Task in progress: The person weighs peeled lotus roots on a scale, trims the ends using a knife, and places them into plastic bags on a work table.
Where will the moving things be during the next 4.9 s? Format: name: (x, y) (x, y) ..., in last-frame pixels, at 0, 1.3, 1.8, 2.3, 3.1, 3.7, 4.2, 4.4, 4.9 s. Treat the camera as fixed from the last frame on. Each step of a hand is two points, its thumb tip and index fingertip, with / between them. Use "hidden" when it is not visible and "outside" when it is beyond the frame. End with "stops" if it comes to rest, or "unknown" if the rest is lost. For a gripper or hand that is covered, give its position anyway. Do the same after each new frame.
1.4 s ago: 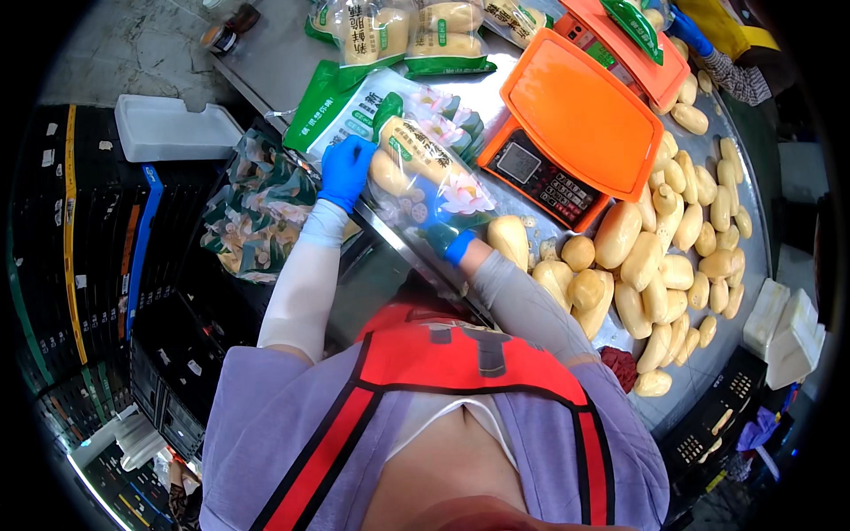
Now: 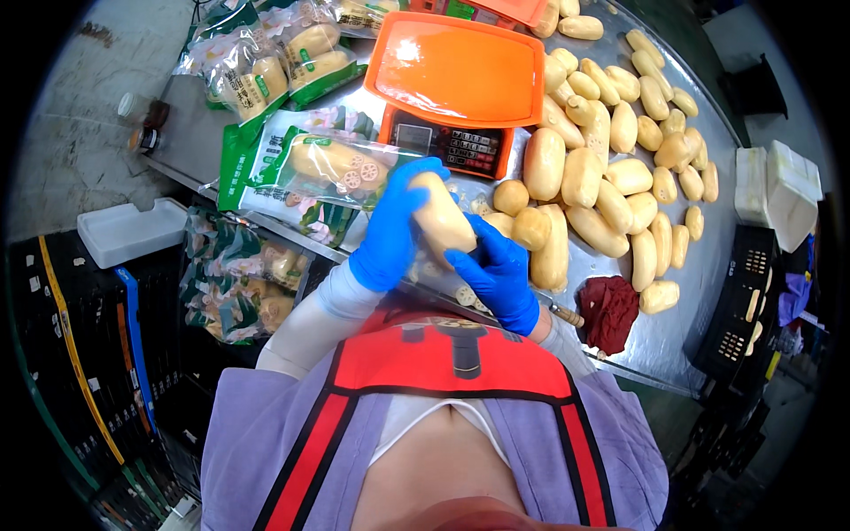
clear and green plastic bag: (339, 169) (339, 169) (339, 169) (339, 169) (339, 169) (339, 169) (339, 169) (339, 169) (339, 198)
medium tapered lotus root: (441, 216) (450, 224) (446, 234) (439, 227) stops
left hand: (426, 198)/(431, 162) (449, 231)/(458, 191) (476, 198)/(477, 165) (472, 249)/(482, 230) (295, 182)/(264, 181) (300, 190)/(262, 187) (297, 211)/(306, 202) (320, 180)/(337, 187) (328, 203)/(331, 208)
right hand: (448, 257)/(461, 218) (455, 256)/(472, 212) (684, 315)/(673, 297) (600, 276)/(589, 273) (591, 299)/(620, 292) (600, 283)/(626, 279) (609, 277)/(631, 275) unknown

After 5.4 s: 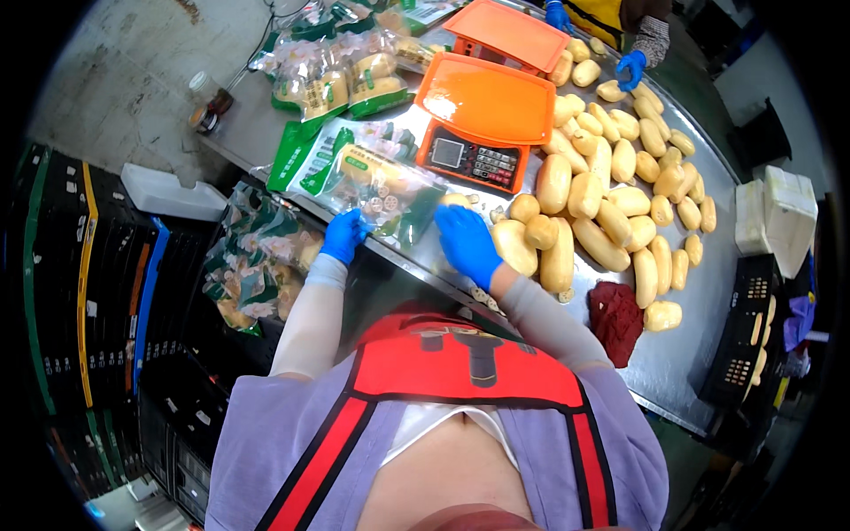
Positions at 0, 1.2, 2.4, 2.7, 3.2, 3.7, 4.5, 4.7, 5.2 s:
clear and green plastic bag: (382, 190) (342, 169) (357, 169) stops
long peeled lotus root: (379, 174) (460, 218) (580, 239) (587, 239) (590, 259) (588, 265) (606, 264) (608, 259) (571, 232)
knife with wooden handle: hidden hidden (562, 316) (625, 312) (621, 317) (587, 282) (604, 306) (600, 300) (592, 294)
left hand: (355, 210)/(356, 216) (342, 209)/(353, 211) (557, 277)/(558, 227) (563, 277)/(564, 226) (559, 289)/(570, 234) (554, 294)/(563, 242) (566, 297)/(591, 234) (570, 291)/(592, 229) (558, 227)/(561, 221)
right hand: (445, 235)/(441, 221) (491, 247)/(493, 244) (573, 337)/(579, 325) (604, 345)/(598, 322) (603, 319)/(613, 301) (586, 310)/(597, 308) (596, 322)/(601, 329) (593, 320)/(599, 327) (594, 314)/(605, 309)

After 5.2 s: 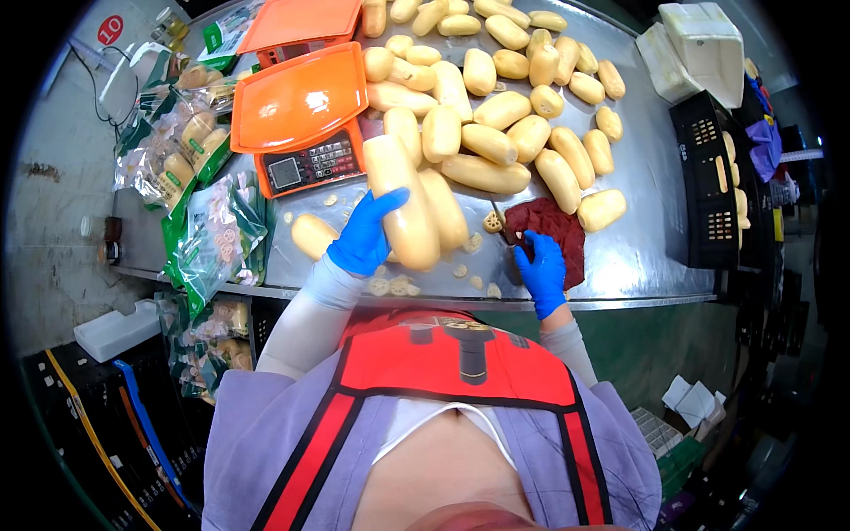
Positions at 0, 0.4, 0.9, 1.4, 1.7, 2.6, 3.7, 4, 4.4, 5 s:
clear and green plastic bag: (219, 234) (219, 234) (215, 234) (216, 236) (214, 235) (214, 214) (252, 233) (244, 239) (244, 240) (257, 184)
long peeled lotus root: (401, 202) (383, 253) (351, 238) (320, 268) (307, 247) (268, 250) (224, 225) (224, 220) (233, 221) (248, 156)
left hand: (402, 195)/(414, 180) (397, 271)/(403, 225) (257, 224)/(217, 217) (252, 268)/(250, 260) (270, 223)/(245, 219) (242, 245)/(242, 237) (224, 263)/(228, 256) (234, 265)/(238, 259) (233, 250)/(237, 238) (226, 197)/(234, 186)
right hand: (518, 248)/(528, 237) (428, 242)/(410, 240) (392, 243)/(378, 246) (359, 272)/(353, 264) (344, 253)/(341, 248) (303, 269)/(305, 231) (261, 253)/(254, 235) (266, 253)/(261, 231) (275, 245)/(270, 225) (358, 223)/(348, 195)

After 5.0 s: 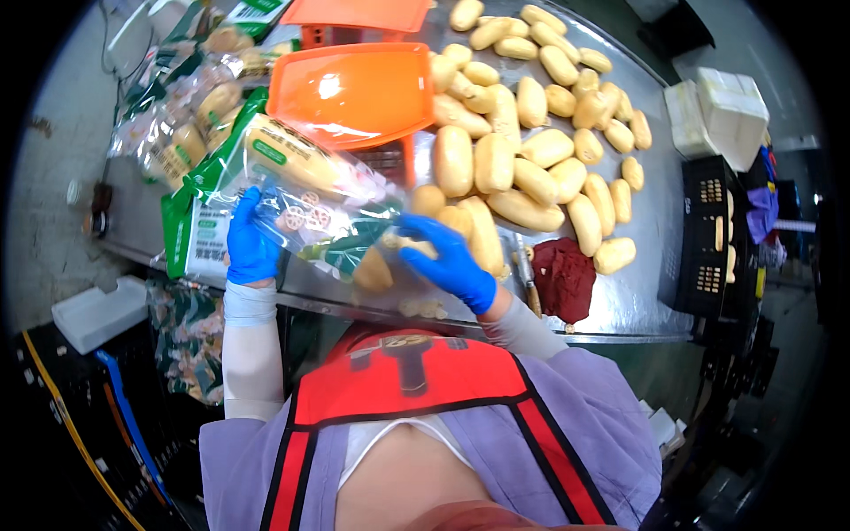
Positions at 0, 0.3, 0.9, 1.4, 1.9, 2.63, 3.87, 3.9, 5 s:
clear and green plastic bag: (308, 192) (347, 117) (385, 67) (385, 67) (385, 67) (385, 67) (326, 114) stops
long peeled lotus root: (299, 155) (332, 89) (369, 60) (369, 60) (369, 60) (369, 60) (312, 87) stops
small oval lotus root: (479, 73) (479, 73) (479, 73) (479, 73) (479, 73) (491, 68) (327, 122) (323, 123) (307, 121)
thick peeled lotus root: (590, 109) (590, 109) (590, 109) (611, 106) (597, 118) stops
left hand: (252, 192)/(262, 180) (276, 126)/(284, 119) (275, 124)/(296, 125) (230, 212)/(248, 204) (258, 195)/(270, 187) (374, 122)/(348, 82) (341, 168)/(345, 157) (341, 169)/(345, 159) (327, 183)/(298, 147)
right hand: (410, 249)/(402, 217) (537, 231)/(539, 214) (545, 123)/(542, 111) (565, 92)/(572, 79) (520, 91)/(523, 78) (504, 71)/(488, 68) (362, 133)/(357, 129) (361, 132)/(356, 126) (457, 193)/(450, 183)

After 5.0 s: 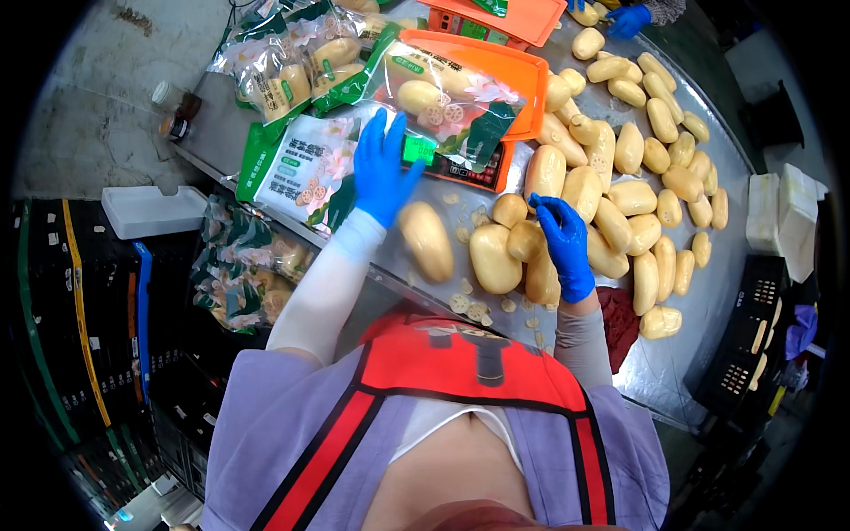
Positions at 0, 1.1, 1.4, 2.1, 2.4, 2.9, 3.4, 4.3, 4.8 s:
clear and green plastic bag: (438, 100) (189, 109) (255, 88) (257, 84) (234, 103) stops
long peeled lotus root: (432, 73) (199, 103) (247, 98) (241, 83) (225, 106) stops
small oval lotus root: (420, 97) (182, 115) (282, 95) (280, 87) (241, 110) stops
thick peeled lotus root: (683, 183) (683, 183) (683, 183) (683, 183) (683, 183) (680, 199) (581, 240) (462, 61) (475, 73)
left hand: (422, 161)/(405, 118) (174, 108)/(172, 105) (230, 89)/(239, 86) (251, 98)/(241, 90) (308, 146)/(303, 133) (325, 172)/(320, 158) (525, 208)/(535, 210) (459, 56)/(437, 38) (419, 70)/(406, 53)
right hand: (540, 210)/(537, 199) (536, 206)/(531, 195) (529, 206)/(523, 196) (651, 266)/(651, 258) (659, 235)/(675, 231) (681, 210)/(684, 206) (625, 237)/(594, 208) (560, 142)/(587, 115) (542, 93)/(572, 69)

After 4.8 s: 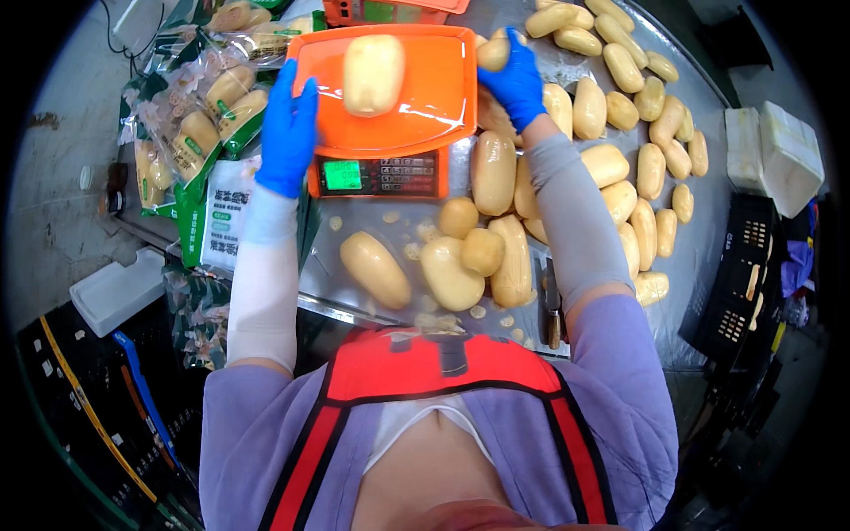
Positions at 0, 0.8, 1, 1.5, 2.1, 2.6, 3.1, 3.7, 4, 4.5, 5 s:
thick peeled lotus root: (373, 74) (373, 74) (373, 74) (373, 74) (374, 62) (300, 252) (302, 232) (266, 243) (264, 219) (242, 222) (244, 215)
small round lotus root: (495, 53) (448, 65) stops
clear and green plastic bag: (232, 215) (232, 215) (232, 215) (241, 217) (241, 225) (228, 229) (212, 233) (242, 261) (251, 245) (249, 237) (264, 230)
left hand: (309, 92)/(293, 71) (302, 249)/(276, 235) (301, 247)/(283, 234) (291, 240)/(287, 236) (298, 249)/(298, 247) (270, 249)/(270, 246) (300, 267)/(295, 262) (349, 295)/(347, 290) (288, 282)/(282, 276) (304, 265)/(307, 267) (296, 267)/(298, 268)
right hand: (471, 65)/(502, 29) (502, 116)/(520, 84) (528, 143)/(537, 118) (428, 170)/(440, 131) (357, 87)/(396, 39) (308, 245)/(300, 233) (310, 247)/(309, 242) (294, 257)/(282, 247) (273, 230)/(265, 236) (268, 222)/(258, 232) (363, 205)/(357, 191)

